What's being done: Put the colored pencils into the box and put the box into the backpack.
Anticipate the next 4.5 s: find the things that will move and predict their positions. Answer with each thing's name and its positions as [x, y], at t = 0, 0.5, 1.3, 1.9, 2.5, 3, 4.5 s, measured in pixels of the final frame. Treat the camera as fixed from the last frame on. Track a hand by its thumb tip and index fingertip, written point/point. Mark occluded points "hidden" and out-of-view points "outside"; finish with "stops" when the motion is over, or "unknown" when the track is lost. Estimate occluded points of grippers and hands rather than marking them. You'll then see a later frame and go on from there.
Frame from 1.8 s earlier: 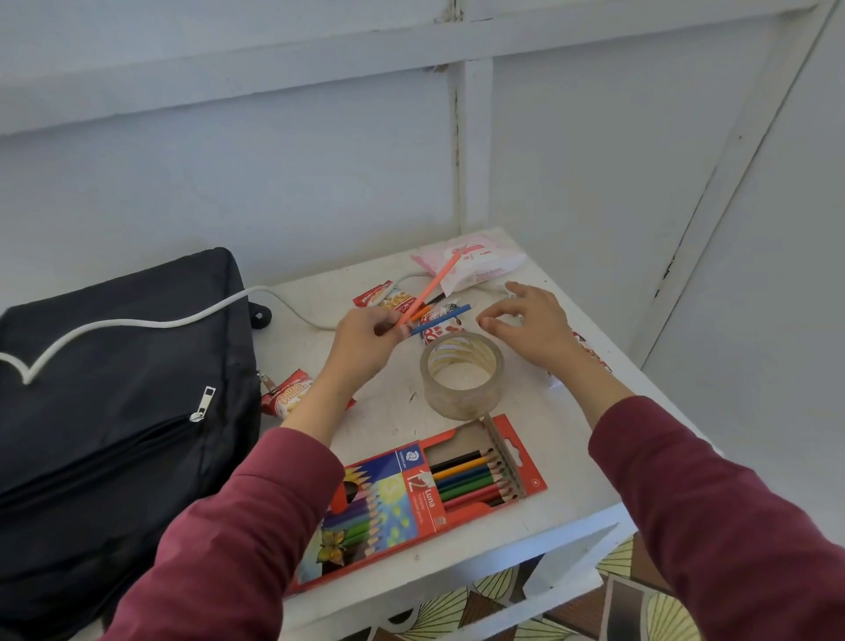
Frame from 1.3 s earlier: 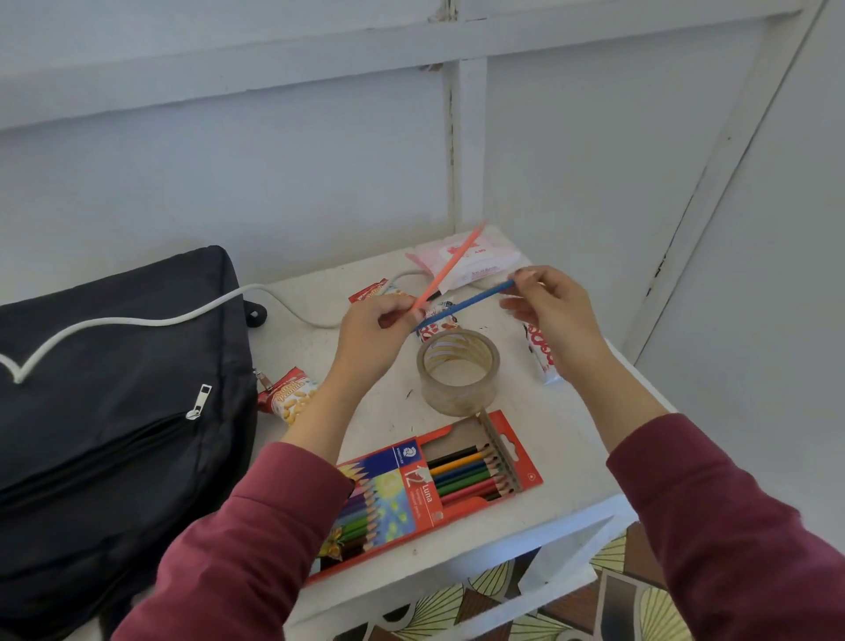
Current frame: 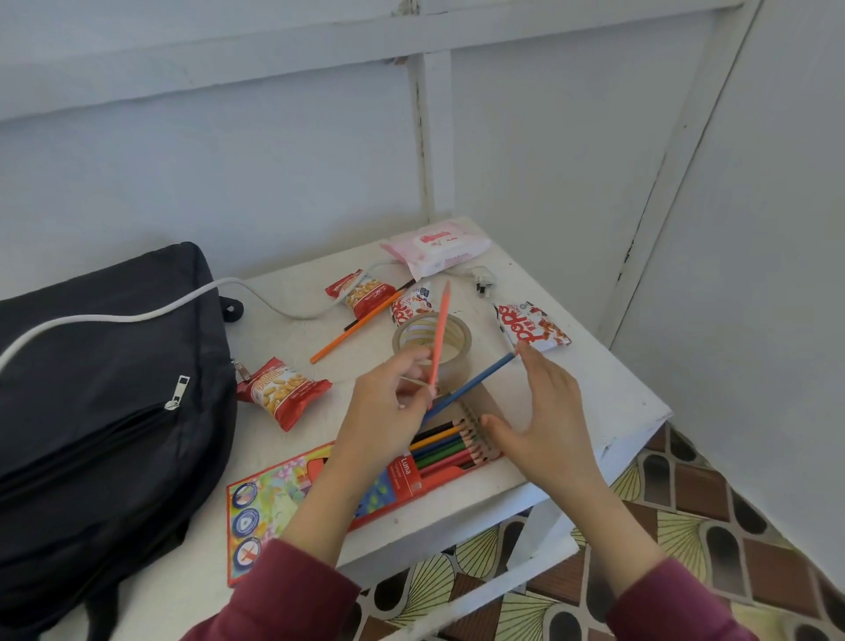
coral pink pencil: [440, 337] [463, 389] [427, 418] [415, 414] stops
blue pencil: [469, 386] [451, 419] [420, 422] stops
orange pencil: [357, 328] [357, 328] [357, 328] [357, 328] [359, 318] [357, 277] [408, 353]
dark brown pencil: [380, 305] [380, 305] [380, 305] [380, 305] [380, 305] [387, 289] [503, 378]
left hand: [433, 387]/[448, 355] [423, 414]/[435, 394] [419, 437]/[425, 415] [370, 371]/[381, 360] [331, 333]/[339, 322] [335, 317]/[342, 311] [414, 404]/[422, 385]
right hand: [483, 410]/[520, 338] [489, 420]/[493, 398] [476, 418]/[467, 393] [458, 335]/[443, 338] [409, 271]/[393, 271] [408, 274]/[397, 265] [537, 350]/[562, 301]

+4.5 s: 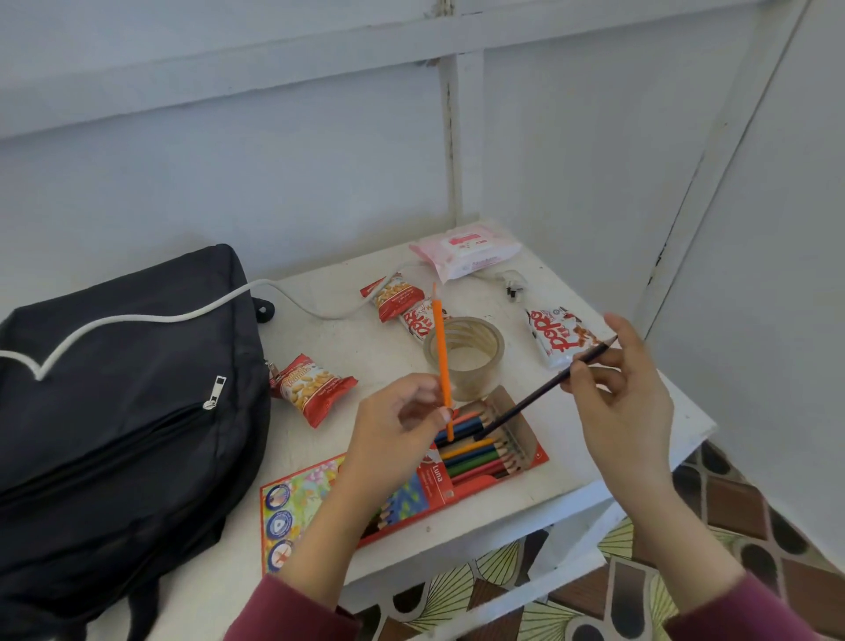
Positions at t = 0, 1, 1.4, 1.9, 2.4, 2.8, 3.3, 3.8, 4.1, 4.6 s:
orange pencil: [442, 359] [505, 399] [487, 421] [481, 427] [473, 433] [466, 444] [449, 465] stops
dark brown pencil: [545, 389] [510, 416] [487, 435] [467, 453] [467, 453] [467, 453] [467, 453] [467, 453] [467, 453] hidden
left hand: [447, 411]/[457, 392] [461, 424]/[480, 405] [443, 439]/[453, 411] [451, 455]/[457, 439] [475, 487]/[464, 423] [477, 513]/[457, 432] [477, 508]/[471, 434] [475, 518]/[457, 422] [436, 534]/[431, 460] [417, 545]/[422, 471]
right hand: [576, 359]/[603, 309] [523, 411]/[560, 355] [520, 441]/[531, 383] [510, 451]/[510, 392] [511, 445]/[501, 396] [504, 453]/[493, 400] [515, 425]/[507, 423] [515, 438]/[501, 398] [514, 447]/[495, 437] [507, 536]/[470, 459]

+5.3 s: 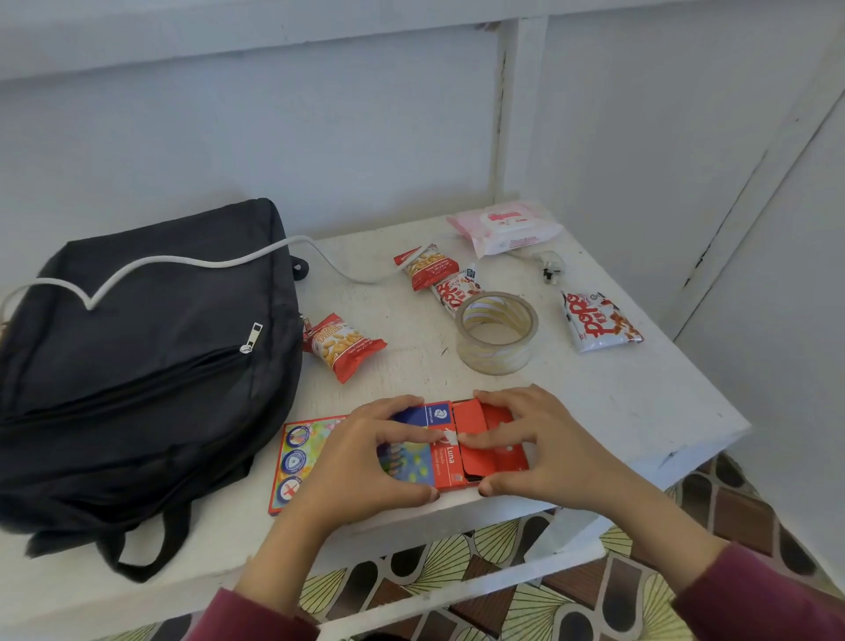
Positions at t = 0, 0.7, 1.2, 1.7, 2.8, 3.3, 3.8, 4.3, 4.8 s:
colored pencil box: [400, 456] [396, 460] [395, 460] [393, 461] [398, 458] [364, 453] [318, 442] [317, 436] [313, 438]
black backpack: [149, 366] [149, 366] [149, 366] [149, 366] [149, 366] [149, 366] [149, 366] [159, 364] [172, 360]
left hand: [442, 492]/[447, 433] [437, 502]/[437, 436] [437, 501]/[437, 434] [431, 508]/[436, 438] [417, 508]/[437, 445] [303, 450]/[337, 435] [127, 456]/[202, 438] [136, 404]/[150, 372] [153, 383]/[168, 348]
right hand: [475, 493]/[448, 438] [464, 467]/[456, 451] [461, 469]/[452, 446] [478, 463]/[464, 400] [442, 513]/[428, 417] [384, 526]/[399, 434] [297, 511]/[365, 441] [300, 493]/[359, 448] [293, 489]/[354, 447]

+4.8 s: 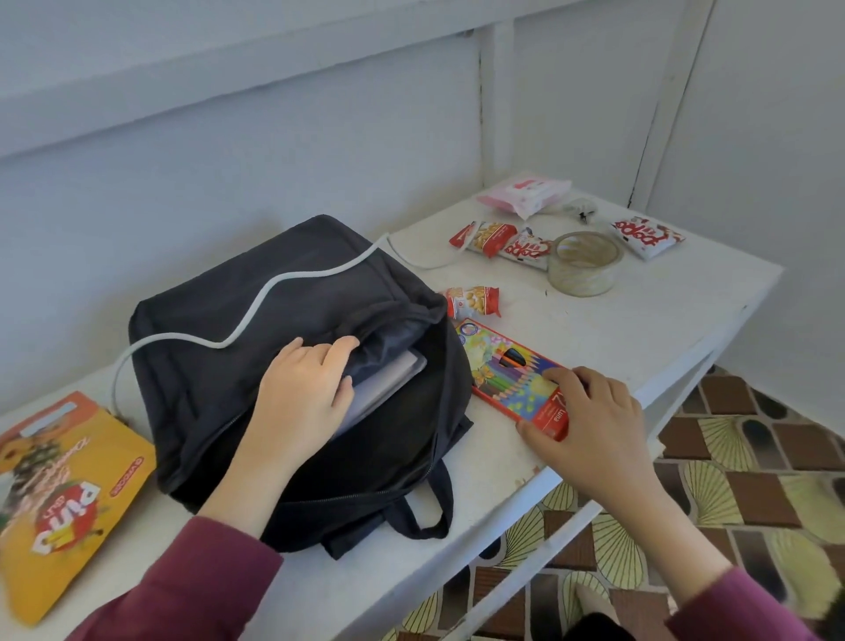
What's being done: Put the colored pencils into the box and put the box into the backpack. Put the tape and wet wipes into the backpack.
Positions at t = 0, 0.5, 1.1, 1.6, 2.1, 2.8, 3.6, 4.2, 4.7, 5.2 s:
colored pencil box: [510, 375] [506, 373] [506, 372] [505, 376] [477, 355] [355, 316] [349, 302] [348, 302] hidden hidden
left hand: [336, 386]/[345, 347] [319, 339]/[332, 284] [299, 329]/[316, 307] [285, 368]/[303, 297] [264, 303]/[283, 244] [258, 300]/[278, 241] [255, 303]/[271, 242] [258, 306]/[274, 247] [356, 323]/[370, 268] [384, 324]/[397, 264]
right hand: [520, 417]/[546, 371] [516, 414]/[546, 373] [512, 412]/[541, 368] [522, 406]/[530, 369] [504, 395]/[503, 361] [335, 336]/[369, 302] [320, 358]/[328, 297] [332, 351]/[332, 299] [534, 307]/[534, 276] [589, 292]/[587, 276]

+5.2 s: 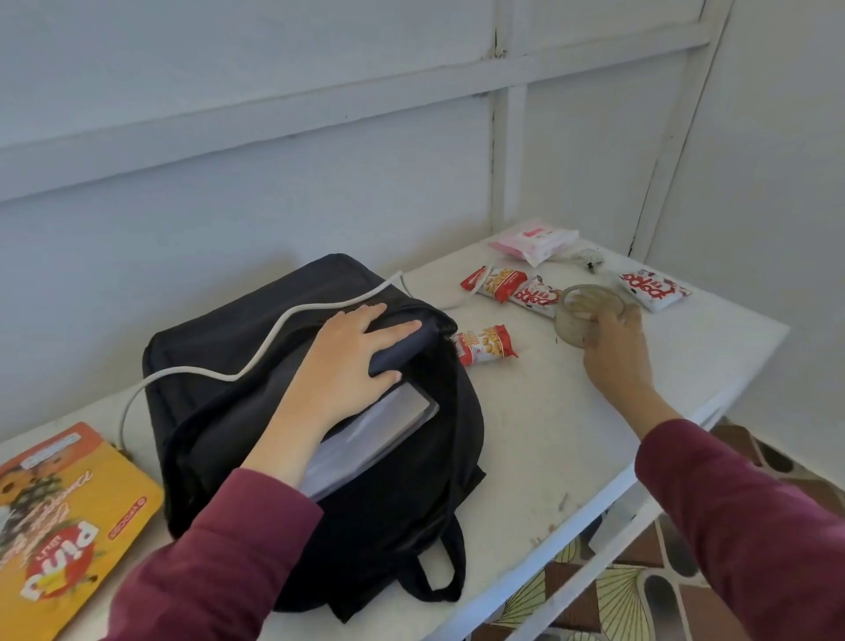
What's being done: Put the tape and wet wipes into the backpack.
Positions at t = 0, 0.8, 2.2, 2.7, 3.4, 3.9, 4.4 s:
black backpack: [317, 426] [320, 423] [295, 410] stops
clear tape roll: [589, 316] [427, 397] [397, 409] stops
pink wet wipes pack: [533, 242] [533, 242] [533, 242] [528, 243] [537, 245] [567, 285] [580, 349]
left hand: [400, 369]/[417, 311] [319, 392]/[319, 321] [590, 353]/[565, 327] [561, 328]/[551, 302] [571, 323]/[554, 308] [573, 333]/[559, 313] [587, 369]/[549, 331]
right hand: [600, 343]/[597, 327] [451, 436]/[447, 411] [570, 286]/[563, 265] [543, 264]/[518, 223] [547, 261]/[530, 232] [586, 303]/[549, 267] [613, 379]/[563, 323]

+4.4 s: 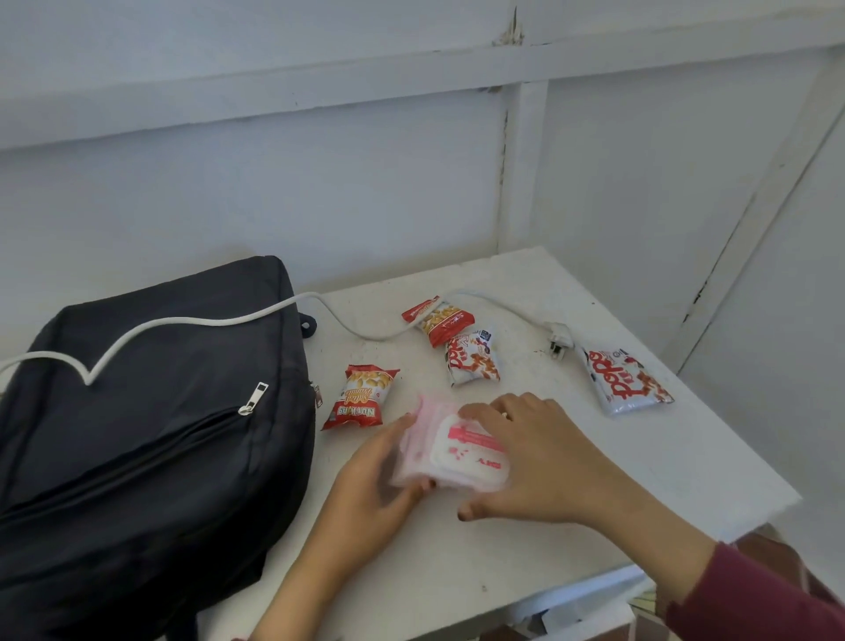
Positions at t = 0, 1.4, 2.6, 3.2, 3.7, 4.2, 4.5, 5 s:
black backpack: [152, 436] [195, 437] [201, 433] [202, 441] [209, 443] [203, 443] [217, 442] [222, 442]
pink wet wipes pack: [452, 449] [245, 510] outside outside [28, 429] [45, 411] stops
left hand: [440, 482]/[421, 415] [31, 503]/[87, 439] outside/[6, 359] outside outside outside outside outside
right hand: [458, 511]/[455, 406] [219, 571]/[272, 486] outside/[11, 494] outside/[30, 450] [48, 483]/[19, 427] [68, 468]/[49, 409] [60, 471]/[44, 397] [18, 463]/[47, 407]

